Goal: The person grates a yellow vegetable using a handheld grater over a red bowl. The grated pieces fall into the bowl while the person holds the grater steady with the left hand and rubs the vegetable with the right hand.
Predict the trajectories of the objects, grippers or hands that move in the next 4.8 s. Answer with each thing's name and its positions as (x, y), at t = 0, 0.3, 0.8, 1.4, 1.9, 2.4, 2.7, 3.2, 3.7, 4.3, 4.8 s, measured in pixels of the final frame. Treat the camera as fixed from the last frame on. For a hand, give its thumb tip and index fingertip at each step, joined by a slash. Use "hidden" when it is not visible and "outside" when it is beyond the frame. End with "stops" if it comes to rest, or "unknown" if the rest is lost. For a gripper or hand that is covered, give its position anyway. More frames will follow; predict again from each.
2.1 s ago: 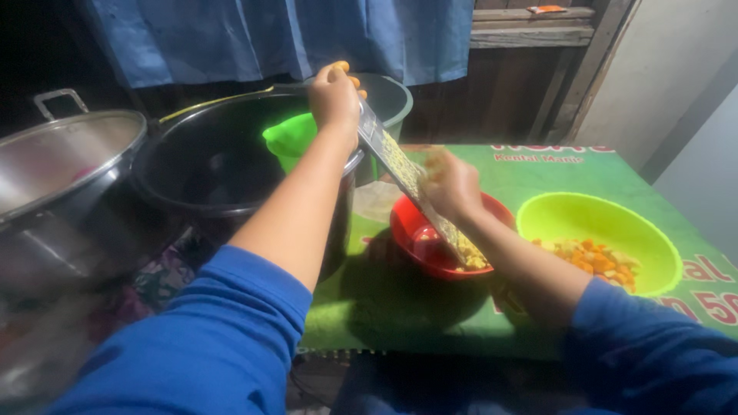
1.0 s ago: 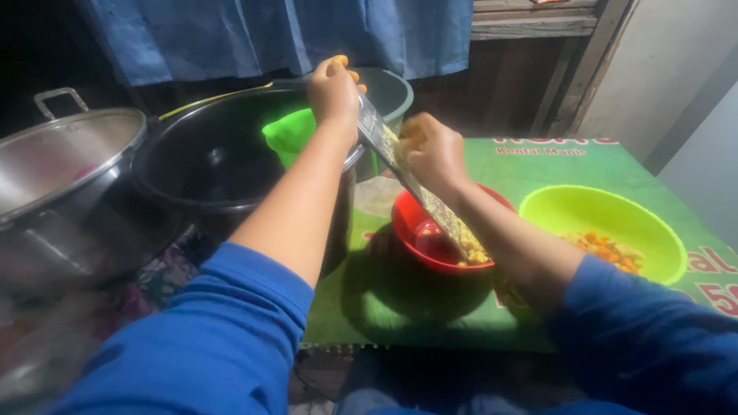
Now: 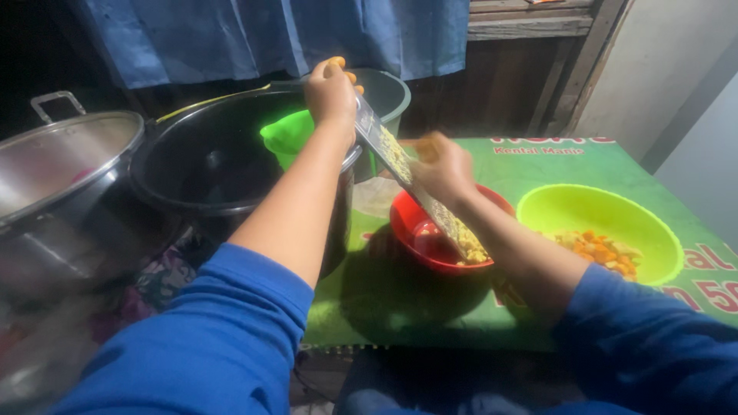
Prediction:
small yellow vegetable piece: (413, 164) (430, 192) (424, 179) (437, 199) (431, 189) (421, 173) (422, 174) (435, 195) (438, 198) (424, 179) (429, 187)
right hand: (418, 167)/(419, 150) (431, 180)/(436, 171) (425, 173)/(431, 163) (430, 186)/(441, 176) (430, 182)/(434, 169) (416, 167)/(424, 153) (420, 177)/(427, 157) (429, 191)/(440, 177) (427, 193)/(443, 182) (425, 183)/(430, 165) (422, 184)/(435, 172)

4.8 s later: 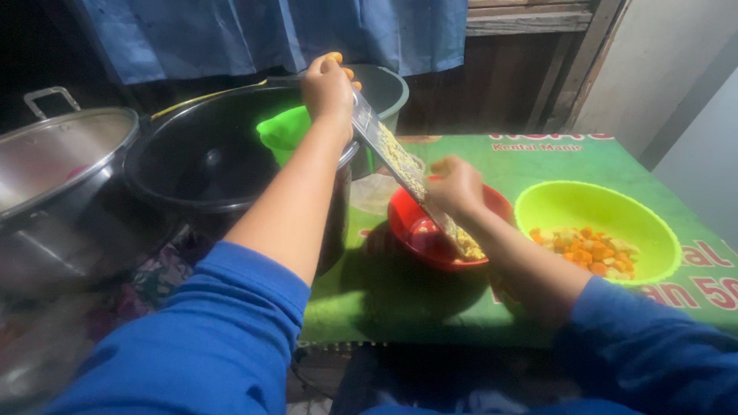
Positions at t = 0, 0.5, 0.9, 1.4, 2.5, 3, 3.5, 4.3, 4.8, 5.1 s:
small yellow vegetable piece: (428, 184) (433, 193) (438, 193) (410, 162) (431, 181) (419, 169) (429, 183) (417, 170) (402, 156) (427, 182)
right hand: (421, 181)/(434, 169) (431, 195)/(439, 175) (436, 201)/(440, 174) (412, 169)/(421, 150) (424, 179)/(438, 157) (418, 164)/(426, 145) (423, 178)/(436, 164) (417, 164)/(423, 150) (410, 157)/(411, 142) (428, 178)/(435, 161)

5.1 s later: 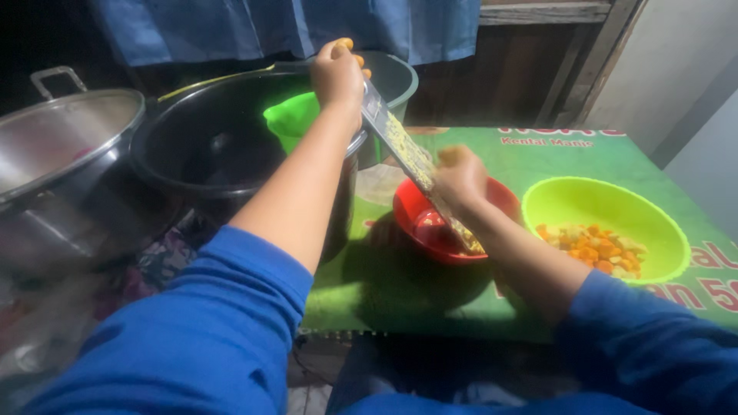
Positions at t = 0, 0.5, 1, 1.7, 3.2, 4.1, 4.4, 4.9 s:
small yellow vegetable piece: (434, 173) (435, 169) (432, 165) (410, 140) (410, 140) (446, 183) (421, 146) (415, 141)
right hand: (435, 169)/(442, 153) (430, 166)/(441, 147) (428, 163)/(443, 146) (421, 146)/(420, 123) (418, 147)/(419, 129) (438, 178)/(450, 165) (425, 145)/(425, 130) (420, 145)/(420, 127)

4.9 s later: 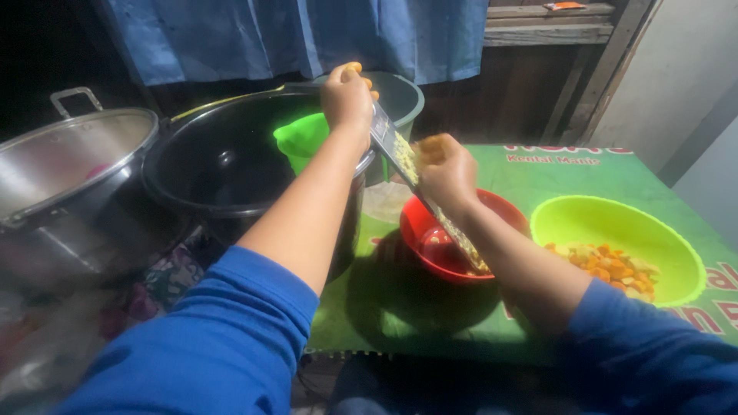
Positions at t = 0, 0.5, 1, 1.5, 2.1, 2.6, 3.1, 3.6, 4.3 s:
flat metal grater: (415, 178) (413, 176) (412, 176) (411, 175) (416, 177) (402, 161) (417, 179) stops
small yellow vegetable piece: (420, 163) (417, 162) (416, 161) (415, 158) (426, 173) (404, 149) (434, 180) (434, 183) (443, 186)
right hand: (425, 166)/(425, 149) (421, 167)/(423, 150) (425, 167)/(424, 151) (427, 169)/(421, 150) (424, 181)/(432, 162) (402, 158)/(406, 142) (435, 184)/(446, 163) (433, 184)/(436, 167) (445, 193)/(447, 171)

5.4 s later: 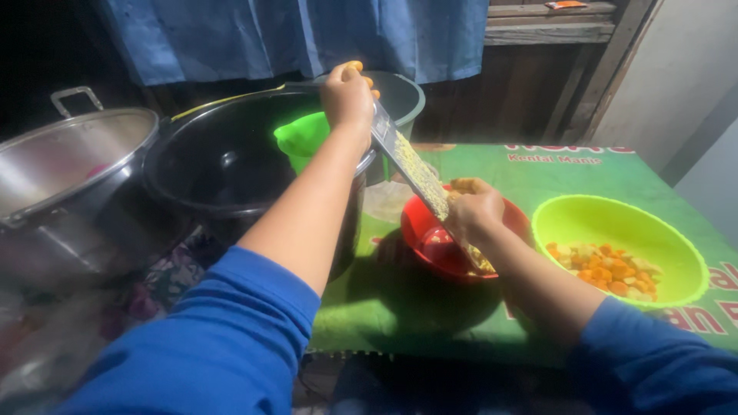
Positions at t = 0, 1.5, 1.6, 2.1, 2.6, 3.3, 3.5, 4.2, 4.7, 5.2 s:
small yellow vegetable piece: (451, 198) (434, 172) (455, 197) (450, 196) (445, 190) (431, 173) (420, 163) (450, 199) (456, 204) (446, 196)
right hand: (451, 197)/(454, 183) (436, 174)/(437, 153) (447, 197)/(457, 178) (446, 194)/(452, 176) (443, 192)/(451, 172) (435, 179)/(433, 156) (428, 176)/(426, 152) (446, 195)/(451, 177) (445, 211)/(457, 194) (447, 202)/(450, 182)

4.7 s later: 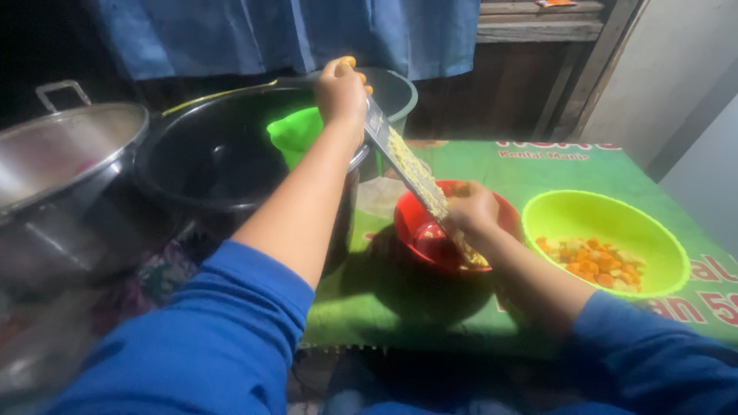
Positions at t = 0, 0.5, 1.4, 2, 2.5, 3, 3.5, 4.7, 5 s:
small yellow vegetable piece: (450, 202) (440, 194) (428, 171) (427, 171) (433, 181) (436, 186) (433, 177) (435, 190) (407, 159)
right hand: (439, 208)/(451, 191) (442, 199)/(444, 180) (427, 175)/(433, 160) (426, 173)/(423, 150) (432, 177)/(437, 159) (434, 184)/(440, 167) (439, 176)/(439, 157) (434, 185)/(433, 161) (415, 170)/(415, 146)

